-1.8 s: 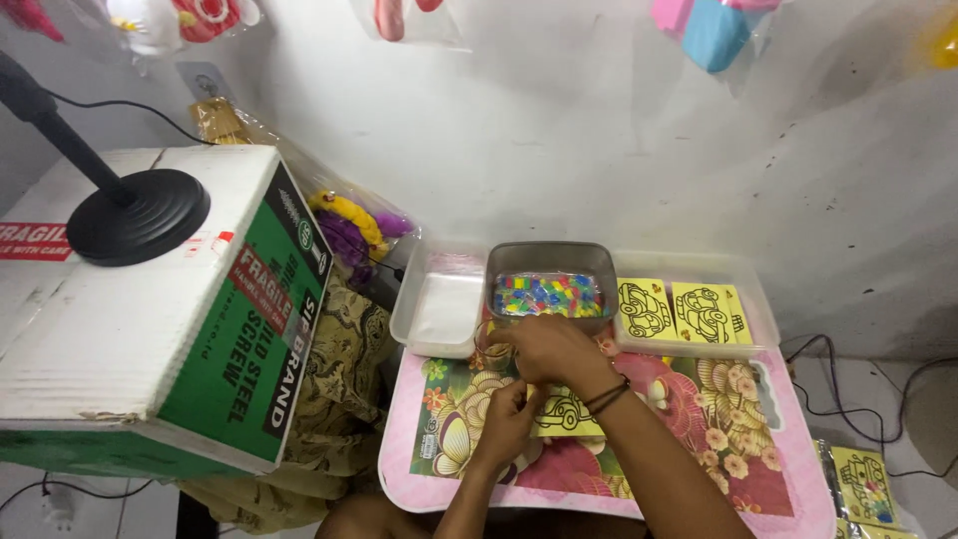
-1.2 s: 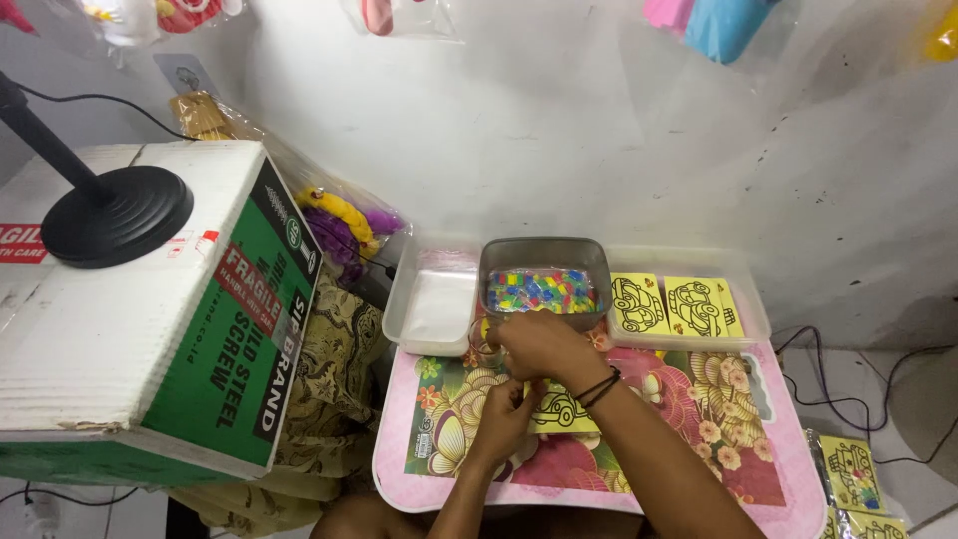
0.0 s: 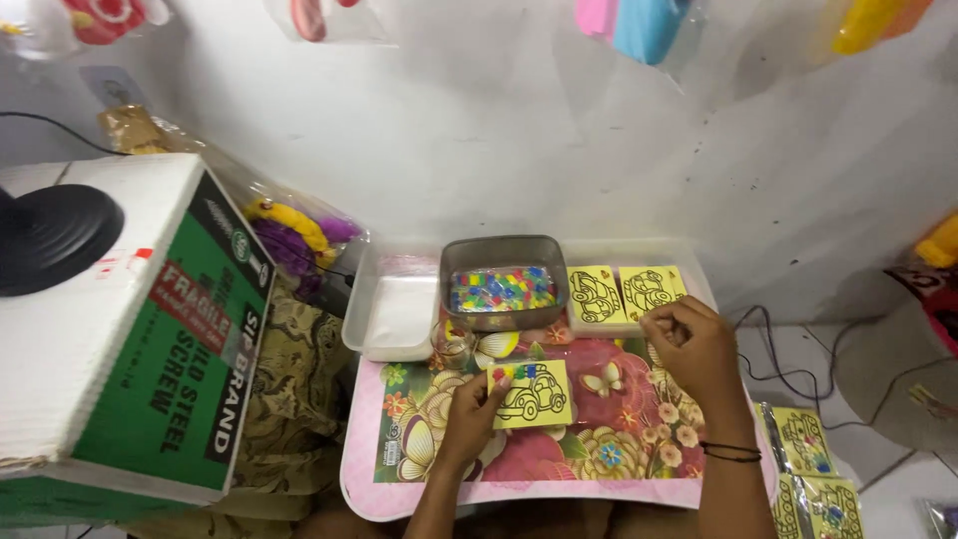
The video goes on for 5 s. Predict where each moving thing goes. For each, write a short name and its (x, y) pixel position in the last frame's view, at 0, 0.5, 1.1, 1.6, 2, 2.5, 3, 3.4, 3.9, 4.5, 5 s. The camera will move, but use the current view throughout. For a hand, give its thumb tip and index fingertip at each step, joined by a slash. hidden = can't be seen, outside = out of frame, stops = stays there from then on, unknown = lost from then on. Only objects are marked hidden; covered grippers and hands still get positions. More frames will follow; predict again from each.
thin wooden stick: (644, 317) (634, 341) (625, 366) (593, 383) (638, 368) hidden hidden hidden (634, 380) (628, 375) (581, 383)
right hand: (647, 324)/(650, 325) (647, 373)/(650, 374) (629, 376)/(623, 366) (592, 392)/(585, 383) (651, 374)/(648, 369) (646, 384)/(654, 393) (633, 391)/(639, 396) (647, 388)/(658, 400) (635, 389)/(632, 390) (626, 383)/(621, 377) (580, 396)/(562, 390)

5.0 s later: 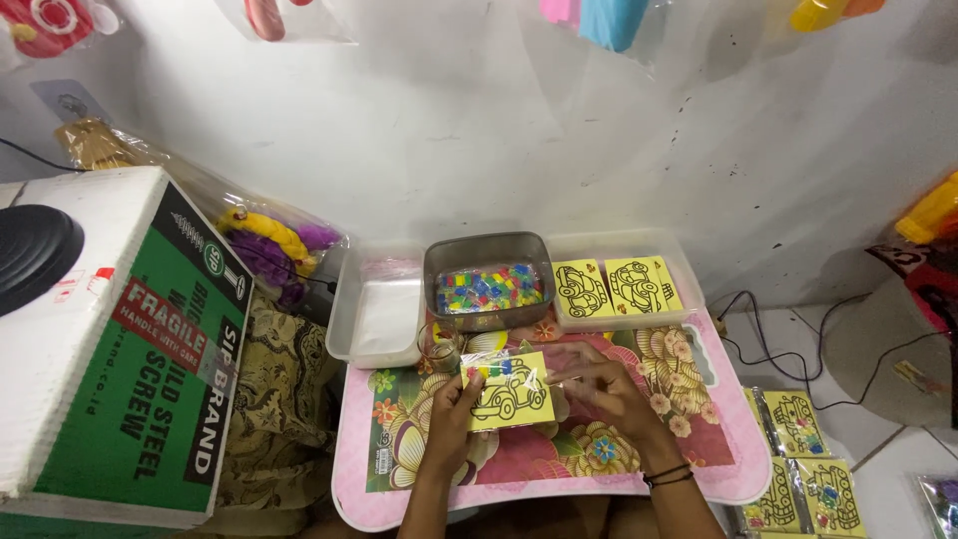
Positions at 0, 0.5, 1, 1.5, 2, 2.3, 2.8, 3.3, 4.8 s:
yellow car card in clear bag with colored packets: (509, 391) (505, 388) (506, 388) (510, 382) (511, 383) (508, 382) (509, 382) (512, 388) (537, 419)
thin wooden stick: (566, 379) (554, 375) (543, 378) (538, 376) hidden hidden hidden hidden hidden
left hand: (477, 378)/(491, 385) (474, 376)/(487, 384) (474, 376)/(488, 383) (471, 371)/(490, 381) (501, 396)/(497, 378) (499, 394)/(496, 378) (497, 392)/(495, 374) (503, 398)/(501, 381) (507, 394)/(486, 348)
right hand: (565, 391)/(547, 386) (546, 385)/(544, 378) (542, 388)/(543, 380) (536, 386)/(538, 381) (566, 372)/(551, 365) (566, 365)/(538, 386) (573, 367)/(538, 388) (567, 365)/(530, 381) (562, 391)/(583, 337)

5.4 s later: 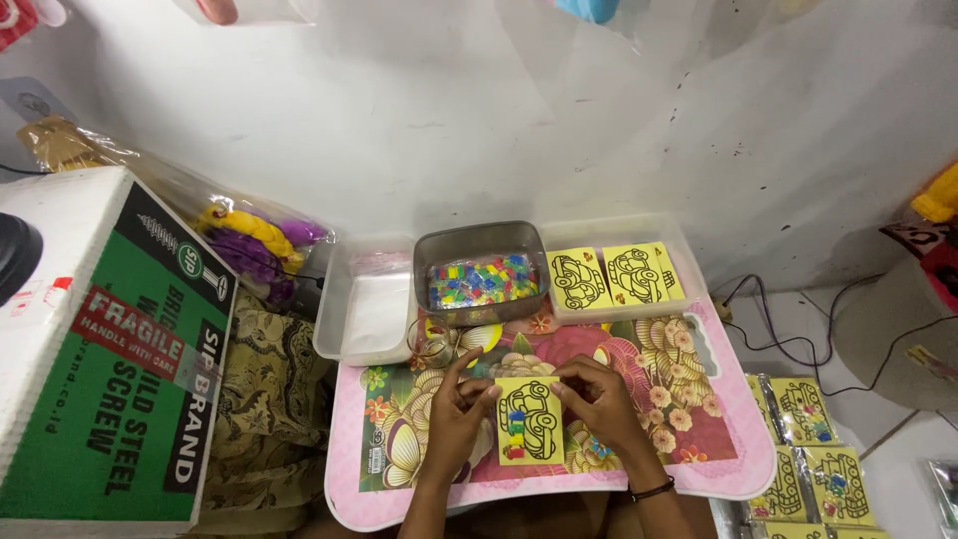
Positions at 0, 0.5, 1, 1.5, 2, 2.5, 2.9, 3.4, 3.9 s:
yellow car card in clear bag with colored packets: (530, 419) (533, 413) (540, 411) (540, 405) (539, 397) (530, 399) (530, 401) (541, 406) (539, 424)
left hand: (498, 394)/(482, 349) (495, 389)/(502, 377) (496, 388)/(500, 378) (496, 388)/(490, 361) (529, 407)/(525, 368) (527, 404)/(516, 364) (530, 407)/(521, 368) (532, 416)/(520, 375) (519, 411)/(504, 367)
right hand: (555, 388)/(552, 388) (558, 384)/(561, 390) (563, 378)/(565, 384) (560, 372)/(563, 373) (549, 381)/(553, 356) (534, 393)/(535, 354) (534, 394)/(531, 359) (556, 376)/(555, 349) (556, 386)/(560, 384)

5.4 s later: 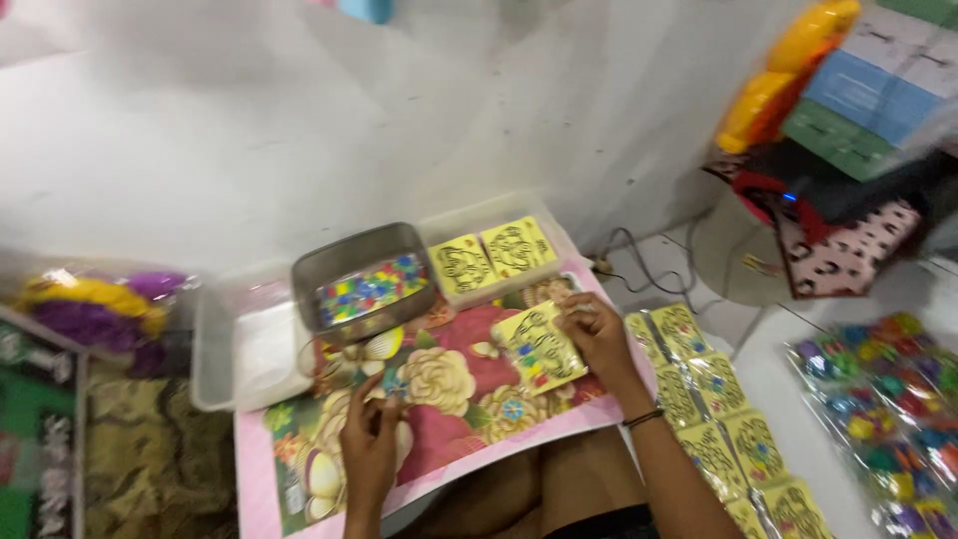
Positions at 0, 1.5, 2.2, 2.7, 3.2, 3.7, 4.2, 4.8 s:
yellow car card in clear bag with colored packets: (542, 346) (641, 334) (645, 342) hidden hidden hidden hidden hidden
right hand: (559, 326)/(563, 308) (635, 345)/(633, 323) (631, 354)/(632, 331) (631, 301)/(626, 286) (456, 355)/(457, 343) (469, 347)/(467, 344) stops

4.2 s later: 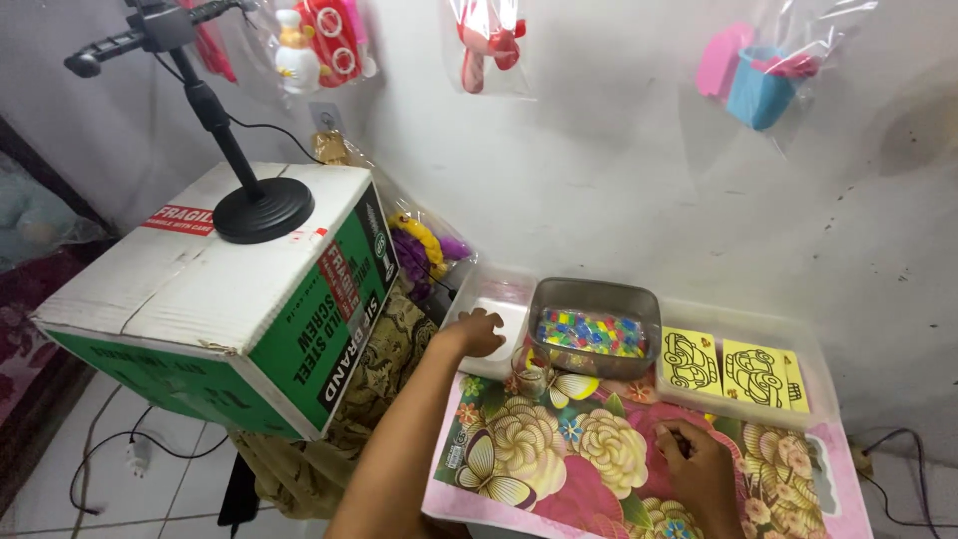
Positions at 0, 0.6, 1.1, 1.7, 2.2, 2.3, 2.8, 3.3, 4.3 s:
empty clear plastic bag: (497, 323) (498, 322) (526, 269) (656, 444) (641, 453) (638, 454) (629, 457) (630, 449) (611, 446)
left hand: (499, 339)/(499, 325) (498, 349)/(487, 340) (520, 275)/(513, 261) (603, 434)/(635, 436) (595, 448)/(630, 407) (615, 451)/(623, 394) (602, 429)/(602, 430) (601, 424)/(601, 419) (593, 423)/(593, 443)
right hand: (661, 436)/(658, 433) (662, 436)/(658, 433) (660, 437)/(655, 433) (739, 442)/(701, 412) (688, 443)/(724, 403) (688, 440)/(721, 403) (681, 442)/(714, 403) (684, 436)/(710, 406) (683, 452)/(658, 459)

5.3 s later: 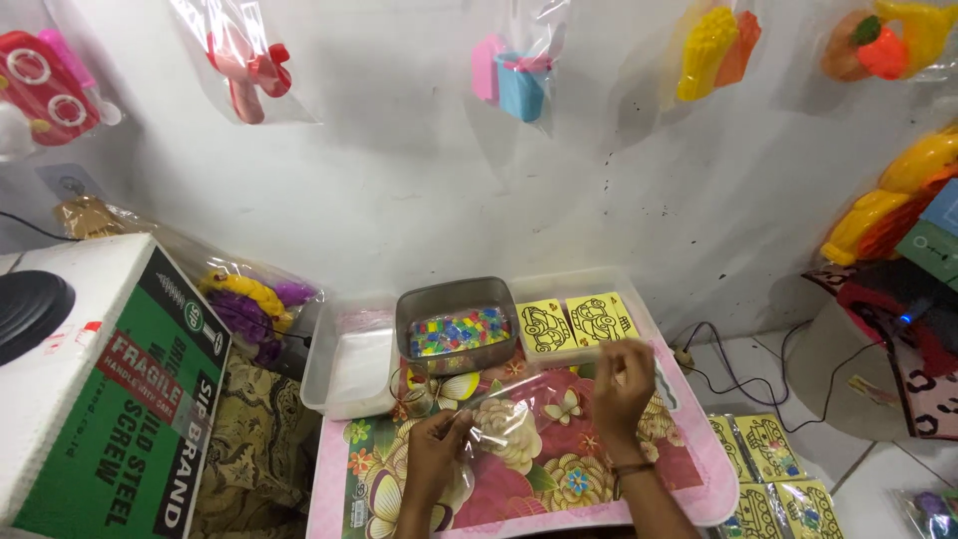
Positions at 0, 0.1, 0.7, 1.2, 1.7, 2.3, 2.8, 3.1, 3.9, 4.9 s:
empty clear plastic bag: (501, 424) (501, 421) (502, 423) (502, 424) (500, 429) (489, 440) (488, 443) (487, 441) (488, 436) (482, 432)
yellow card with car drawing: (545, 326) (545, 326) (545, 326) (545, 326) (541, 323) (539, 320) (583, 309) (599, 376) (572, 393) (530, 407)
right hand: (605, 347)/(600, 354) (606, 322)/(602, 313) (572, 322)/(591, 313) (581, 329)/(595, 296) (555, 339)/(572, 332) (557, 327)/(562, 328) (616, 304)/(608, 299) (624, 368)/(619, 349) (599, 386)/(611, 365) (550, 407)/(561, 384)

